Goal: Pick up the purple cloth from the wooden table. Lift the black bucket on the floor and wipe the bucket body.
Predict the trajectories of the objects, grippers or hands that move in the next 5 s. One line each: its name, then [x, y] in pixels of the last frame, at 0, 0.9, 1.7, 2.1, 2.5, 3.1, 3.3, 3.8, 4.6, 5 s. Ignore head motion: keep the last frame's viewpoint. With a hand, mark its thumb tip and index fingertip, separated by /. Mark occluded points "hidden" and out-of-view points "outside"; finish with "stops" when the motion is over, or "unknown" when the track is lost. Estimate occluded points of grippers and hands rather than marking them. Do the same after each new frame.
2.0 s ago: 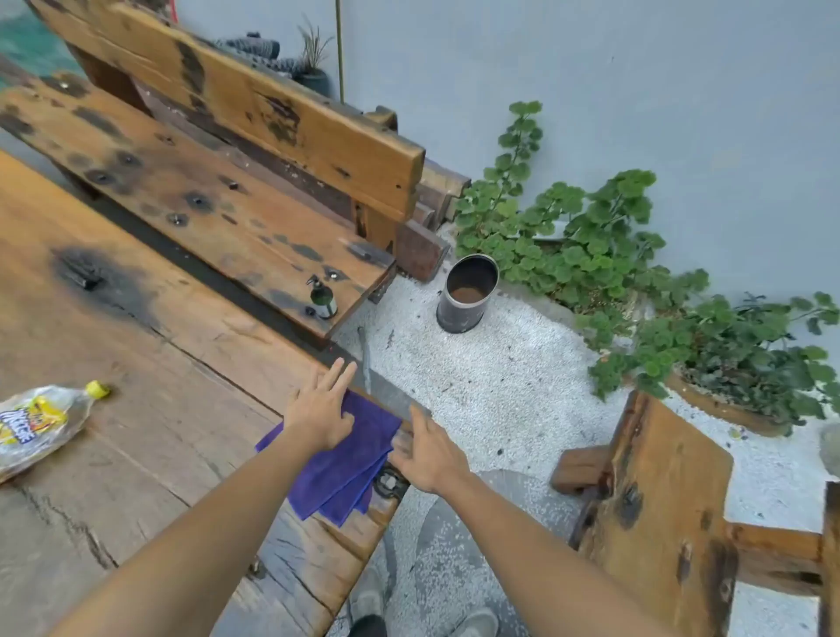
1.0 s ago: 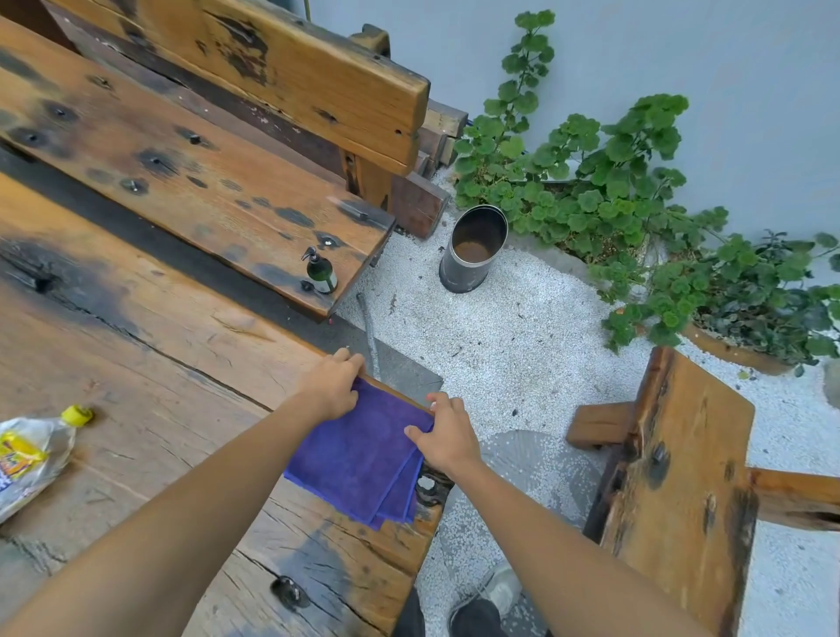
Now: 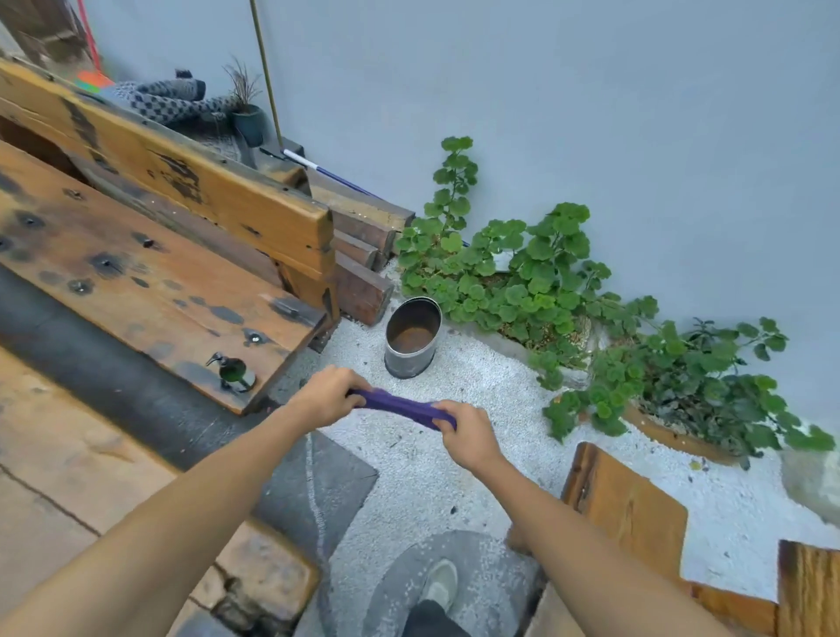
purple cloth: [400, 407] [501, 322] [479, 344] [473, 342] [463, 341] [445, 359] [445, 358] [459, 375] [463, 358] [451, 350]
black bucket with metal rim: [412, 338] [412, 338] [412, 338] [409, 344] [431, 370] [441, 383] [437, 384] stops
left hand: [360, 398]/[369, 403] [479, 329]/[484, 331] [443, 341]/[439, 333] [431, 338]/[424, 341] [433, 329]/[429, 337] [436, 341]/[440, 344] [435, 340]/[435, 343] [440, 336]/[440, 340] [447, 349]/[448, 336] [452, 355]/[448, 334]
right hand: [444, 425]/[425, 415] [519, 334]/[515, 322] [496, 330]/[483, 331] [480, 322]/[485, 319] [466, 319]/[467, 318] [444, 348]/[441, 343] [434, 364]/[436, 360] [455, 375]/[456, 374] [473, 347]/[474, 345] [448, 349]/[446, 342]

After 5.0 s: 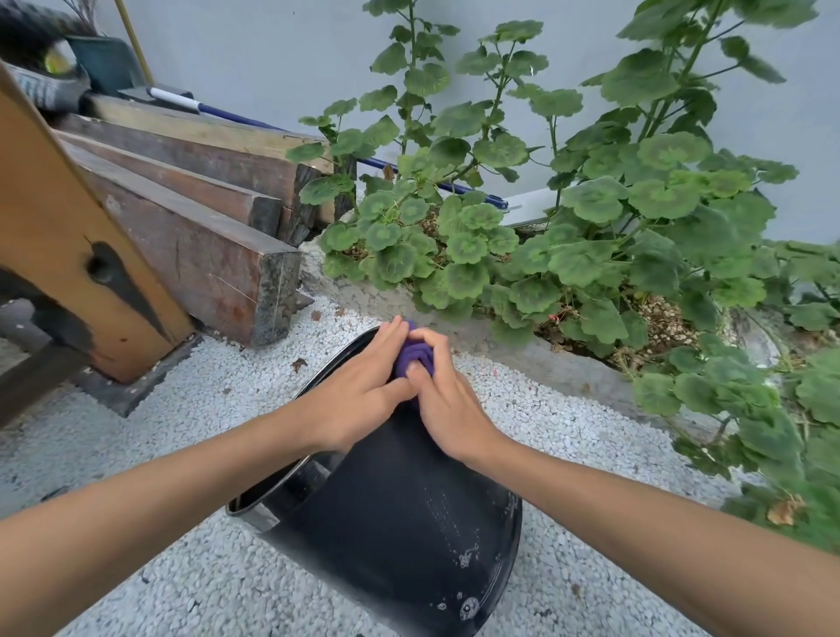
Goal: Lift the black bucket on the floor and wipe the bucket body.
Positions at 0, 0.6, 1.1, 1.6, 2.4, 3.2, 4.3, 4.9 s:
purple cloth: [413, 357] [450, 408] [485, 432] [466, 404] [410, 344] [481, 297] [409, 377] [475, 417]
black bucket with metal rim: [387, 499] [387, 486] [394, 464] [393, 445] [387, 433] [414, 423] [390, 430] [376, 416]
left hand: [421, 379]/[410, 316] [405, 339]/[399, 324] [414, 373]/[427, 317] [371, 394]/[403, 330] [400, 352]/[400, 295] [410, 344]/[420, 291] [385, 288]/[411, 271] [401, 306]/[382, 258]
right hand: [410, 361]/[404, 341] [448, 411]/[434, 388] [501, 379]/[491, 385] [491, 342]/[479, 353] [390, 348]/[412, 303] [495, 267]/[474, 287] [364, 447]/[347, 383] [479, 463]/[440, 423]

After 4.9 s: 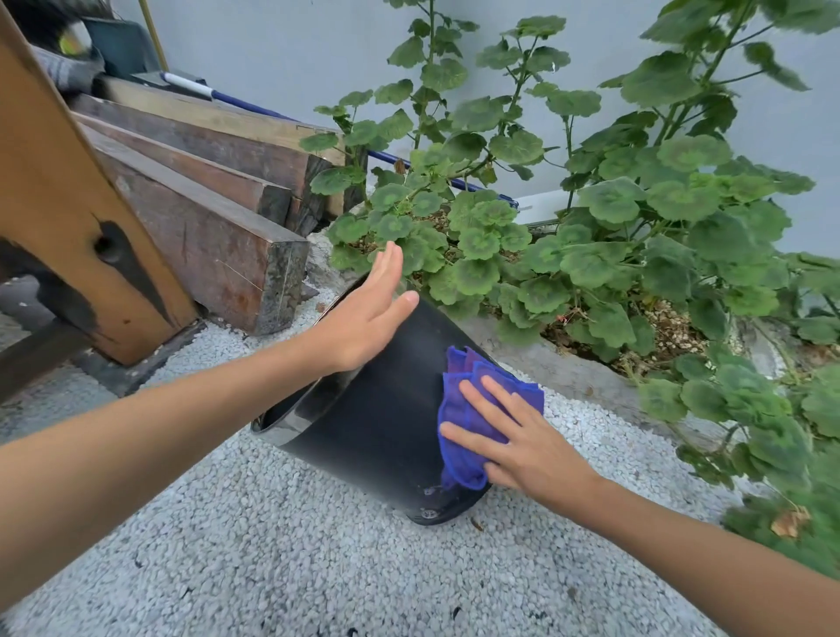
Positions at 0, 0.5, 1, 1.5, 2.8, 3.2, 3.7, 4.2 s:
purple cloth: [479, 414] [535, 315] [441, 324] [466, 320] [449, 348] [463, 336] [386, 312] [381, 430]
black bucket with metal rim: [381, 407] [407, 420] [410, 447] [414, 455] [365, 430] [349, 463] [349, 454] [340, 442]
left hand: [410, 298]/[393, 249] [416, 345]/[409, 267] [408, 306]/[396, 333] [410, 307]/[392, 326] [389, 301]/[362, 313] [361, 328]/[341, 340] [389, 270]/[421, 287] [388, 335]/[408, 296]
right hand: [481, 461]/[444, 418] [557, 297]/[539, 300] [442, 332]/[431, 336] [482, 324]/[460, 329] [463, 310]/[445, 304] [476, 306]/[457, 306] [387, 327]/[371, 286] [371, 485]/[336, 439]

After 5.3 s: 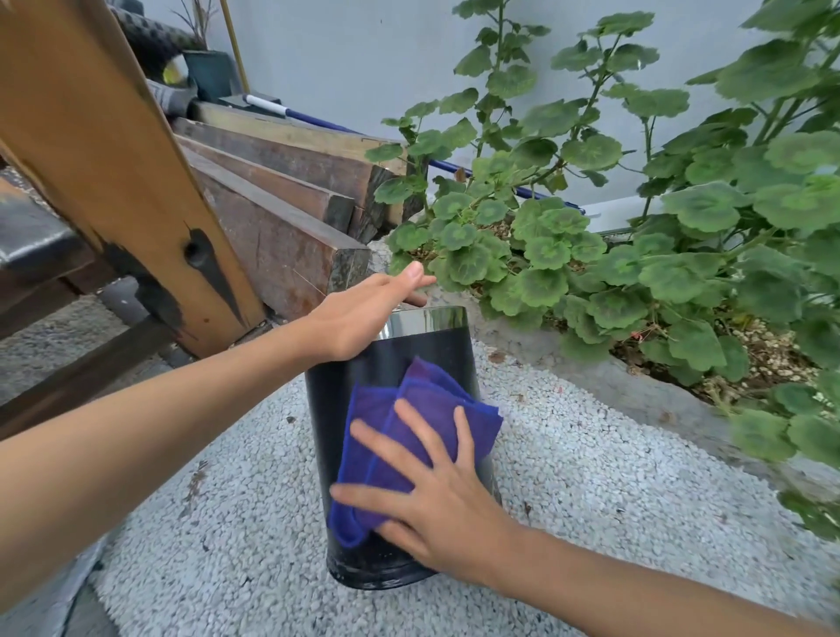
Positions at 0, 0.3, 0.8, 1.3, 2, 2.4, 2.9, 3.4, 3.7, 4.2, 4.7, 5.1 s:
purple cloth: [409, 444] [426, 497] [518, 317] [459, 435] [522, 470] [535, 462] [584, 373] [543, 391] [528, 378] [433, 345] [470, 428] [545, 454]
black bucket with metal rim: [396, 440] [395, 441] [401, 455] [398, 447] [401, 461] [398, 458] [413, 439] [418, 451] [413, 447] [392, 427] [391, 416] [401, 425]
left hand: [418, 254]/[444, 273] [425, 279]/[449, 302] [427, 289]/[448, 303] [421, 334]/[444, 300] [475, 331]/[453, 311] [477, 323]/[464, 305] [431, 332]/[442, 315] [450, 364]/[494, 337] [445, 384]/[470, 314] [402, 365]/[401, 284] [420, 345]/[412, 281] [425, 347]/[431, 287]
right hand: [378, 525]/[340, 484] [430, 573]/[391, 554] [520, 301]/[500, 289] [459, 465]/[433, 428] [522, 430]/[499, 424] [543, 423]/[518, 413] [608, 340]/[586, 319] [555, 353]/[534, 338] [541, 335]/[521, 319] [425, 367]/[413, 326] [475, 462]/[443, 435] [551, 406]/[528, 400]

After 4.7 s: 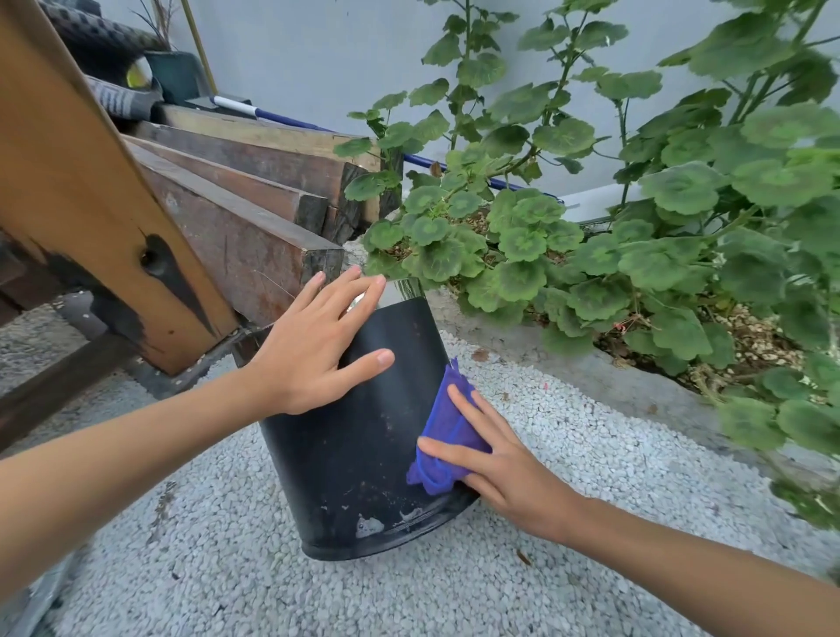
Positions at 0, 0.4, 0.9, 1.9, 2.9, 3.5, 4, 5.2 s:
purple cloth: [449, 433] [529, 457] [468, 352] [474, 349] [385, 450] [466, 355] [334, 365] [346, 424]
black bucket with metal rim: [361, 427] [370, 436] [376, 475] [367, 457] [318, 438] [308, 470] [310, 492] [313, 457]
left hand: [388, 348]/[380, 280] [392, 351]/[398, 285] [409, 430]/[416, 331] [305, 291]/[290, 345] [335, 283]/[335, 268] [250, 297]/[282, 296] [319, 339]/[322, 286] [309, 315]/[334, 284]
right hand: [456, 469]/[420, 442] [533, 405]/[509, 401] [460, 314]/[438, 302] [476, 304]/[451, 291] [382, 507]/[344, 482] [466, 312]/[442, 302] [320, 388]/[301, 341] [347, 416]/[315, 399]

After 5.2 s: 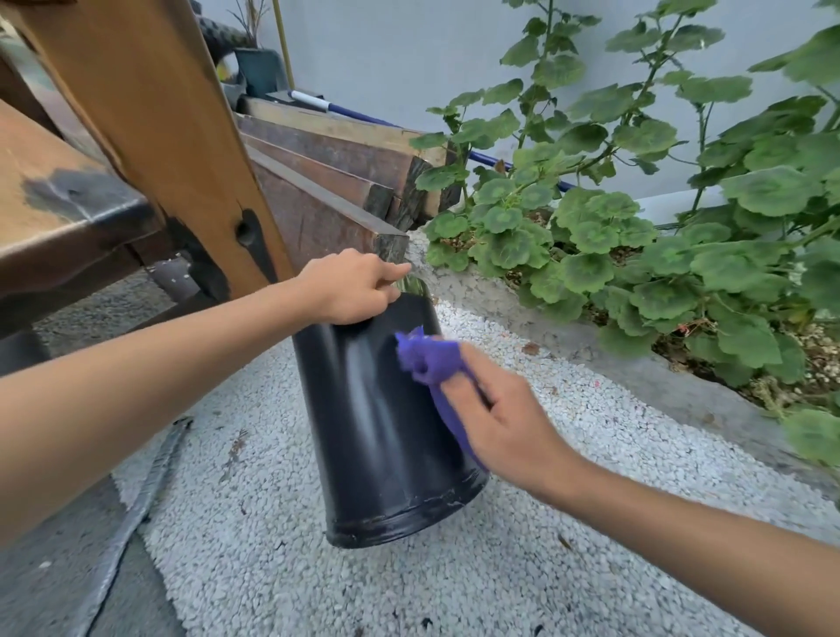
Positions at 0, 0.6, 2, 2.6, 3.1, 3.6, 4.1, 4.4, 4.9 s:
purple cloth: [436, 374] [423, 453] [481, 444] [505, 466] [515, 483] [513, 450] [512, 432] [526, 422] [529, 425]
black bucket with metal rim: [383, 414] [393, 399] [380, 416] [393, 453] [403, 460] [415, 456] [410, 459] [424, 447] [447, 416]
left hand: [393, 286]/[414, 261] [427, 281]/[440, 264] [394, 286]/[386, 264] [409, 356]/[386, 313] [431, 382]/[411, 301] [431, 384]/[429, 338] [416, 355]/[425, 334] [414, 352]/[438, 317] [414, 402]/[431, 321]
right hand: [437, 367]/[409, 350] [385, 544]/[360, 475] [500, 476]/[477, 411] [544, 502]/[483, 446] [570, 517]/[492, 467] [552, 495]/[493, 416] [510, 465]/[488, 427] [503, 432]/[487, 434] [578, 489]/[521, 401]

